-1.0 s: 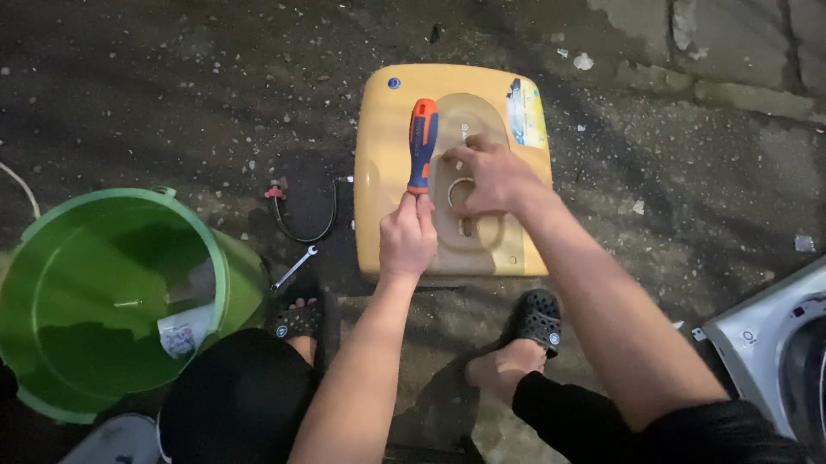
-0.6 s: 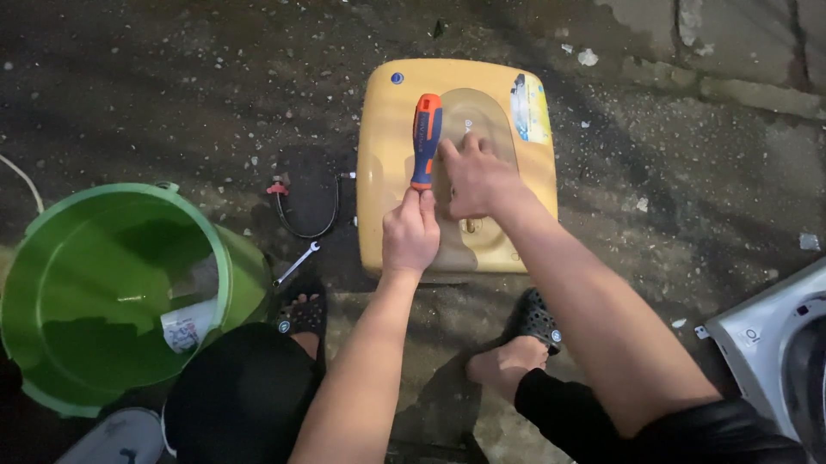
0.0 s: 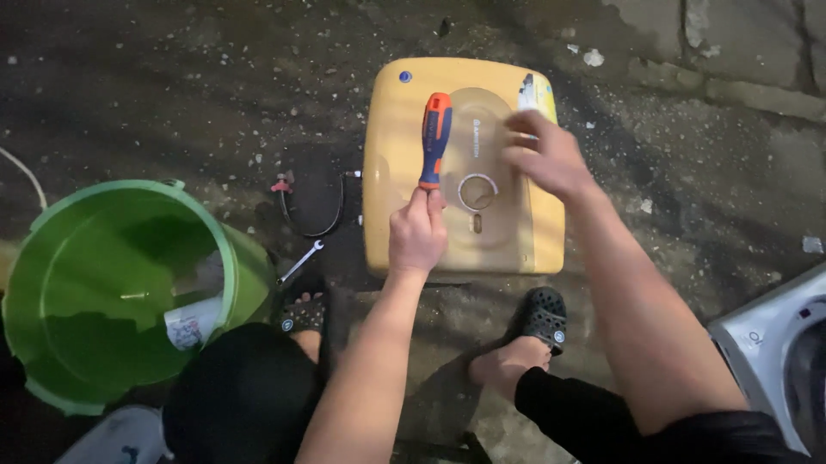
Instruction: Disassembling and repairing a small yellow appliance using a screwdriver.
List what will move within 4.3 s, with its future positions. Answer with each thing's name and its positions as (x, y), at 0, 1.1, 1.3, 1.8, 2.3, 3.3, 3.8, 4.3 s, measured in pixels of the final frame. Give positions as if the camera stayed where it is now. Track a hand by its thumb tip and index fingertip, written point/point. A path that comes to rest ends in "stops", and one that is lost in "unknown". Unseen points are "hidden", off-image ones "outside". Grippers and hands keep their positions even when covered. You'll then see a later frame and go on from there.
yellow and white water heater: (465, 168) (494, 194) (487, 202) (448, 210) (444, 173) (458, 68) stops
orange and blue screwdriver: (434, 151) (350, 231) (348, 232) (325, 244) (320, 167) (286, 81) (347, 75) (309, 84)
left hand: (433, 193)/(438, 205) (370, 247)/(377, 247) (361, 255)/(366, 251) (339, 268)/(348, 270) (315, 198)/(319, 208) (317, 116)/(316, 111) (360, 123)/(356, 116) (341, 113)/(347, 111)
right hand: (506, 157)/(506, 123) (554, 218)/(523, 225) (554, 222)/(525, 232) (553, 219)/(527, 235) (502, 187)/(558, 157) (535, 90)/(558, 81) (540, 108)/(560, 98) (551, 216)/(562, 215)

